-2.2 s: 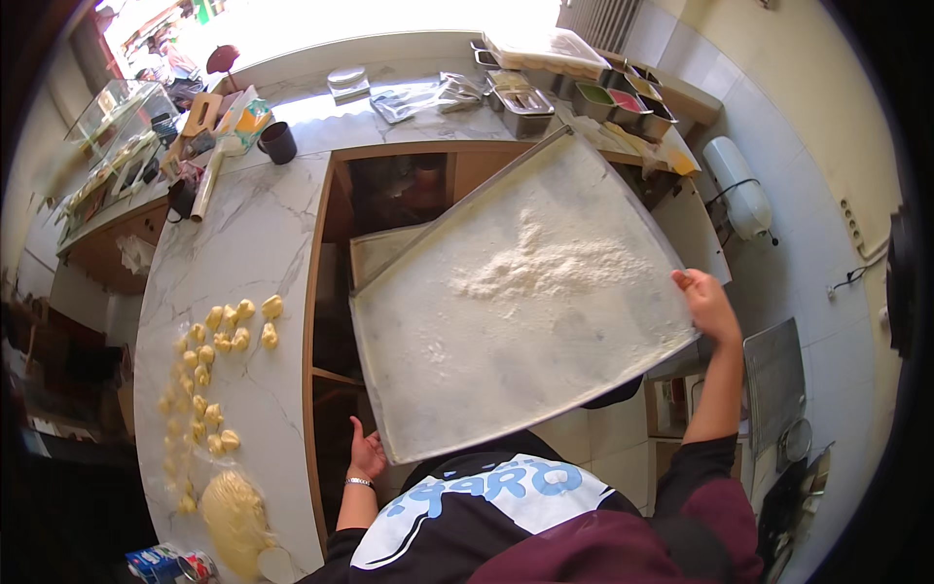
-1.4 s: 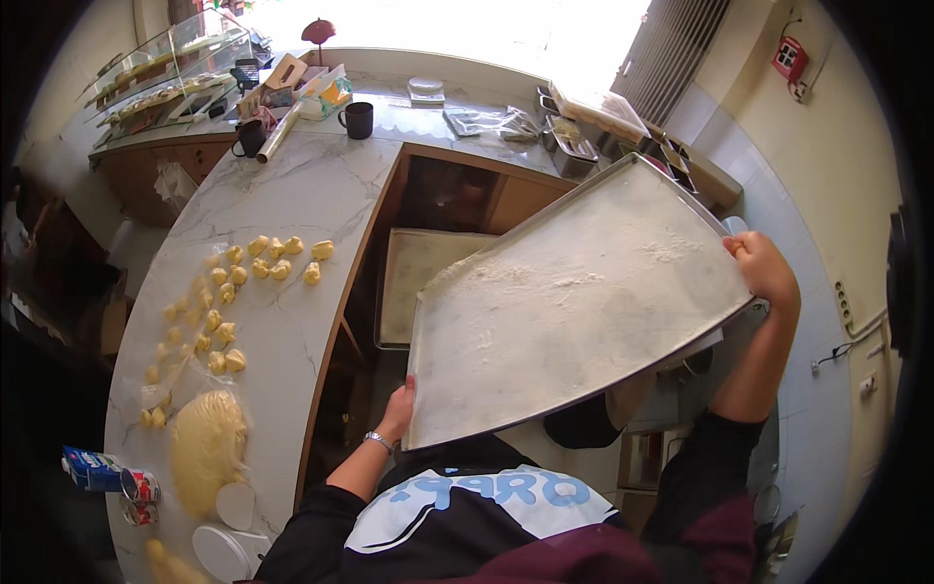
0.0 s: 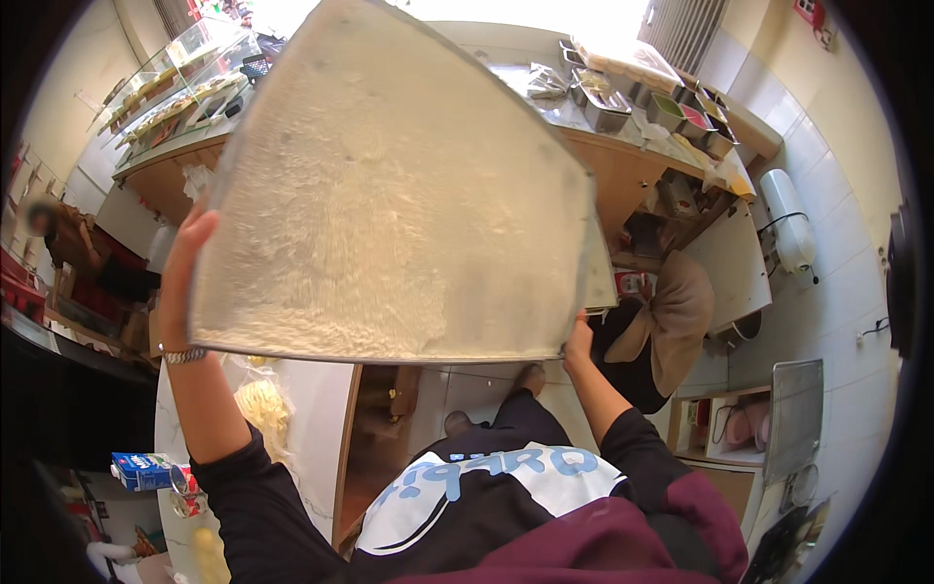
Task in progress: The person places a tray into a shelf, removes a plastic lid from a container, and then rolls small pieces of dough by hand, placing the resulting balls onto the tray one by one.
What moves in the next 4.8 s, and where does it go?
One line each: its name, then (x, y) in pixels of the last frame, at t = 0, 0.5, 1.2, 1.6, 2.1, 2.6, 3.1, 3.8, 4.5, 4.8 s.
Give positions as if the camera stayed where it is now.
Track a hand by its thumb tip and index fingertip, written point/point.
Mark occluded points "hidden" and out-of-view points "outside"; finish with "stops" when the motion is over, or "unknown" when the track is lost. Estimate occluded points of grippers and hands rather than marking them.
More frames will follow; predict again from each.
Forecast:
large metal baking tray: (401, 204) (356, 243) (426, 244) (413, 243) (438, 231) (427, 193) (452, 183) (455, 237) (449, 247) (459, 240)
left hand: (205, 213)/(229, 184) (172, 198)/(230, 184) (275, 122)/(329, 146) (305, 55)/(352, 72) outside/(433, 37) outside outside outside/(422, 45) (272, 426)/(295, 401) (360, 430)/(383, 414)
right hand: (582, 306)/(562, 313) (554, 299)/(545, 314) (588, 267)/(592, 281) (581, 292)/(573, 296) (577, 306)/(569, 310) (576, 312)/(563, 318) (603, 294)/(587, 294) (594, 326)/(583, 328) (641, 220)/(637, 215) (664, 162)/(658, 151)

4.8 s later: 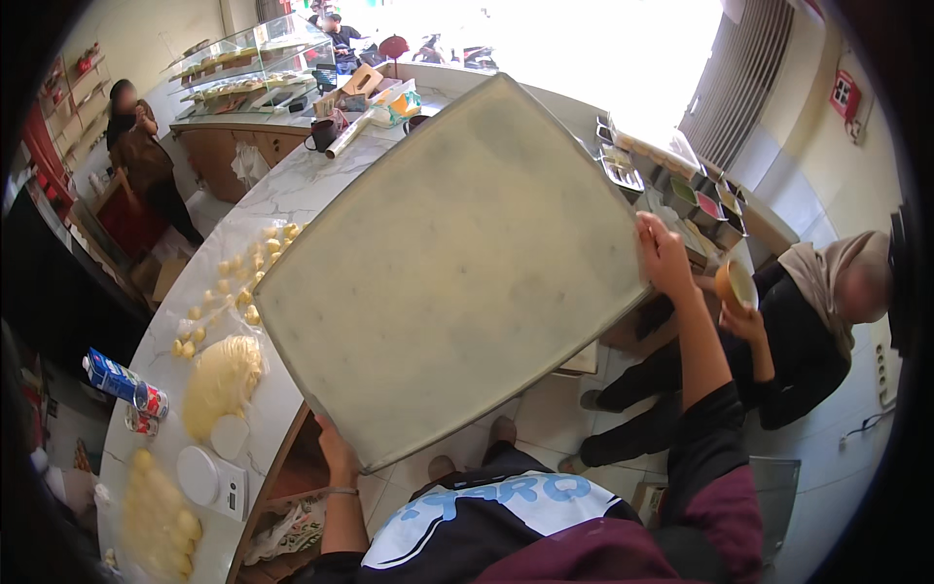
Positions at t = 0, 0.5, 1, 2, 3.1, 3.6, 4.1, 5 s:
large metal baking tray: (452, 270) (449, 244) (505, 287) (511, 315) stops
left hand: (319, 412)/(345, 410) (327, 411)/(356, 396) (359, 386)/(385, 390) (431, 306)/(412, 314) (359, 347)/(343, 310) (358, 354)/(344, 320) (357, 348)/(338, 316) (355, 342)/(336, 310)
right hand: (643, 227)/(641, 217) (619, 122)/(625, 135) (691, 282)/(680, 289) (623, 353)/(619, 374) (409, 296)/(408, 286) (407, 326)/(407, 319) (396, 285)/(394, 280) (461, 244)/(457, 253)

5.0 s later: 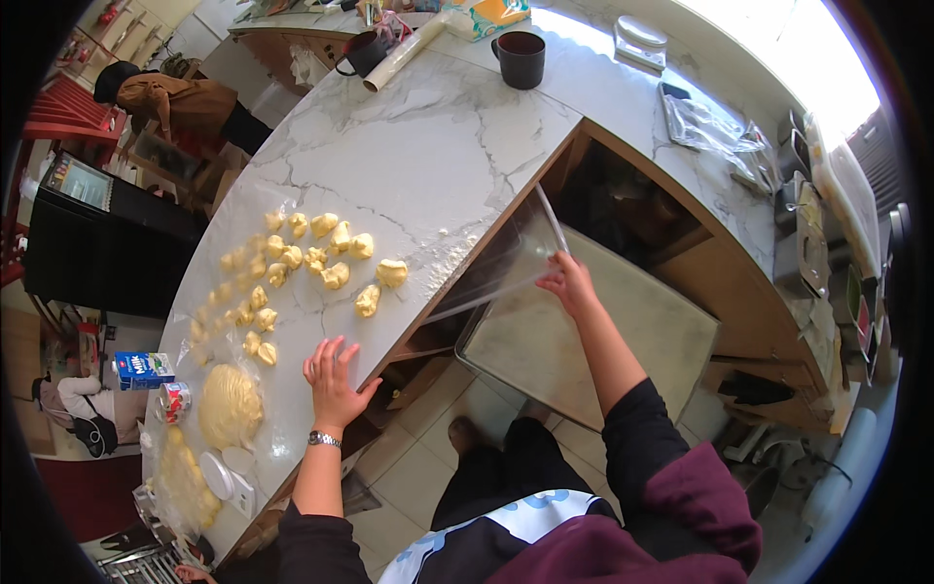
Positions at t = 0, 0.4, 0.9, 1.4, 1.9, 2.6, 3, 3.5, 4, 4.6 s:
clear plastic lid: (499, 263) (611, 299) (695, 331) (718, 402) (700, 402) (623, 330) (520, 270) (508, 217) (482, 262) hidden
left hand: (376, 382)/(352, 348) (378, 374)/(355, 338) (388, 363)/(361, 330) (453, 215)/(495, 217) (489, 229)/(544, 248) (390, 376)/(368, 330) (381, 375)/(350, 330) (383, 376)/(352, 335) (391, 379)/(356, 340) (399, 374)/(367, 334)
right hand: (556, 251)/(549, 254) (691, 361)/(686, 353) (723, 433)/(753, 410) (760, 480)/(797, 469) (732, 481)/(760, 475) (663, 424)/(662, 413) (557, 324)/(561, 325) (502, 264)/(511, 268) (485, 243)/(480, 245) (482, 150)/(493, 123)

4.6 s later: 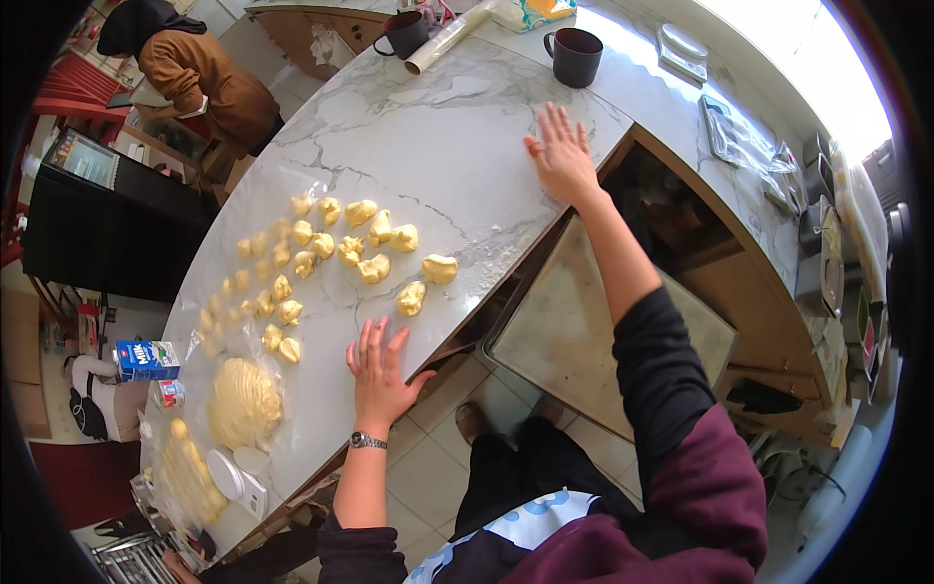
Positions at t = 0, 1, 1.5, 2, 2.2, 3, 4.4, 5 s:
small yellow dough piece: (412, 298) (412, 298) (412, 298) (412, 298) (412, 298) (411, 293) (362, 330) (331, 367)
left hand: (431, 375)/(401, 333) (436, 366)/(399, 323) (523, 374)/(515, 350) (402, 404)/(454, 404) (321, 454)/(333, 449) (339, 469)/(311, 457) (346, 472)/(320, 444) (341, 471)/(314, 448)
right hand: (529, 147)/(540, 120) (594, 299)/(592, 302) (658, 294)/(585, 287) (588, 425)/(597, 402) (617, 490)/(612, 505) (423, 289)/(408, 276) (361, 332)/(365, 328) (344, 360)/(344, 355)

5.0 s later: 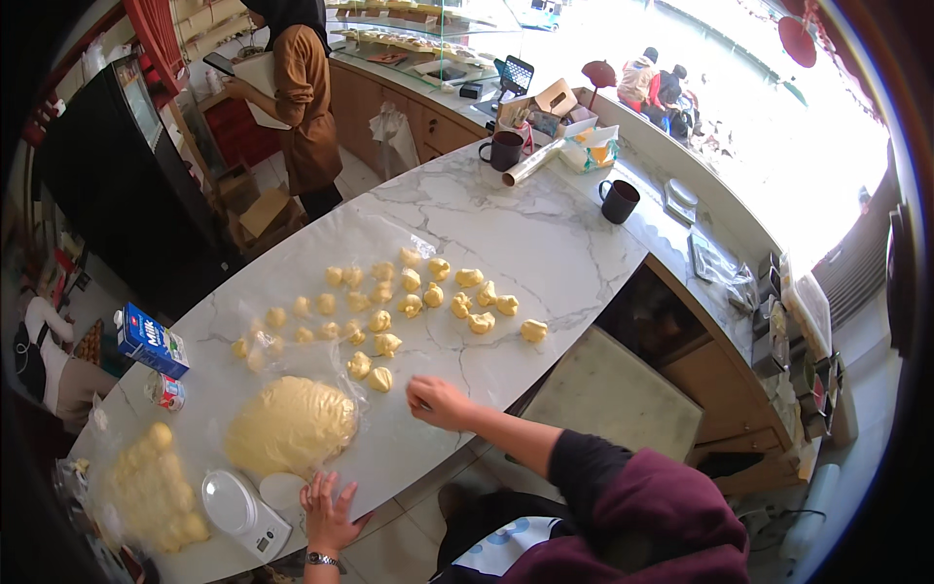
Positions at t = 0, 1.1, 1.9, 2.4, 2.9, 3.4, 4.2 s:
small yellow dough piece: (417, 400) (462, 374) (448, 382) (435, 406) (453, 394) (452, 382) (558, 407)
left hand: (372, 515)/(353, 486) (370, 510)/(343, 480) (370, 507)/(343, 476) (366, 509)/(339, 480) (370, 509)/(339, 478) (370, 506)/(338, 474) (358, 506)/(330, 475)
right hand: (422, 398)/(426, 393) (451, 384)/(453, 377) (448, 393)/(441, 381) (435, 405)/(433, 396) (446, 395)/(444, 388) (450, 393)/(443, 369) (553, 407)/(555, 397)

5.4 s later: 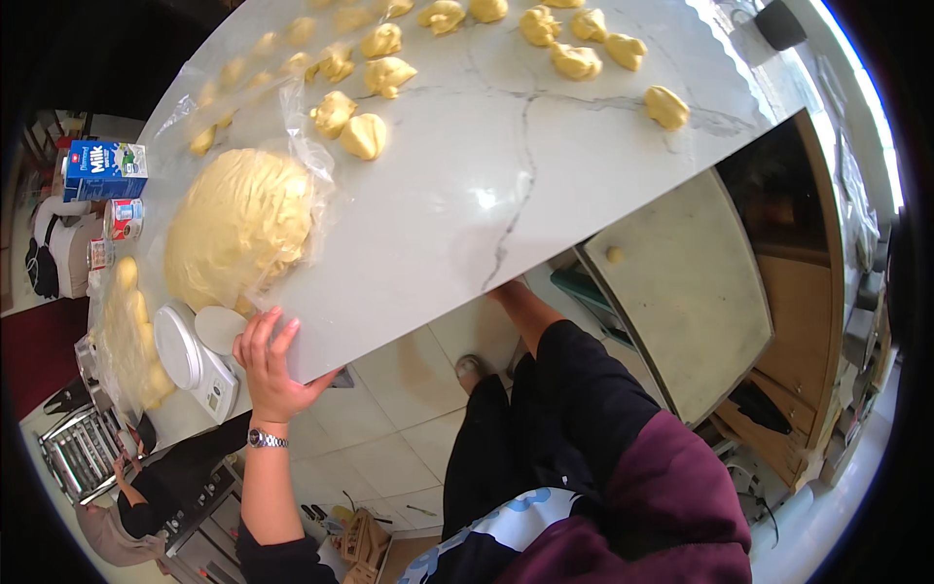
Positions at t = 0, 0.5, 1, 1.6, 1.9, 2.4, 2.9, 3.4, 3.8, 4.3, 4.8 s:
small yellow dough piece: (575, 61) (575, 61) (575, 61) (575, 61) (575, 61) (533, 152) (529, 80) (463, 188) (486, 185) (570, 106) (506, 91)
left hand: (334, 367)/(292, 326) (331, 370)/(292, 330) (341, 354)/(301, 315) (353, 352)/(311, 309) (349, 353)/(306, 310) (348, 348)/(302, 308) (348, 346)/(302, 305) (346, 351)/(300, 314) stops
right hand: (465, 263)/(465, 252) (475, 276)/(471, 266) (551, 244)/(504, 220) (461, 130)/(448, 74) (394, 213)/(384, 146) (525, 129)/(519, 115) (497, 102)/(497, 91) (479, 164)/(482, 156) (491, 154)/(498, 146) (542, 114)/(547, 102) (496, 106)/(497, 94)

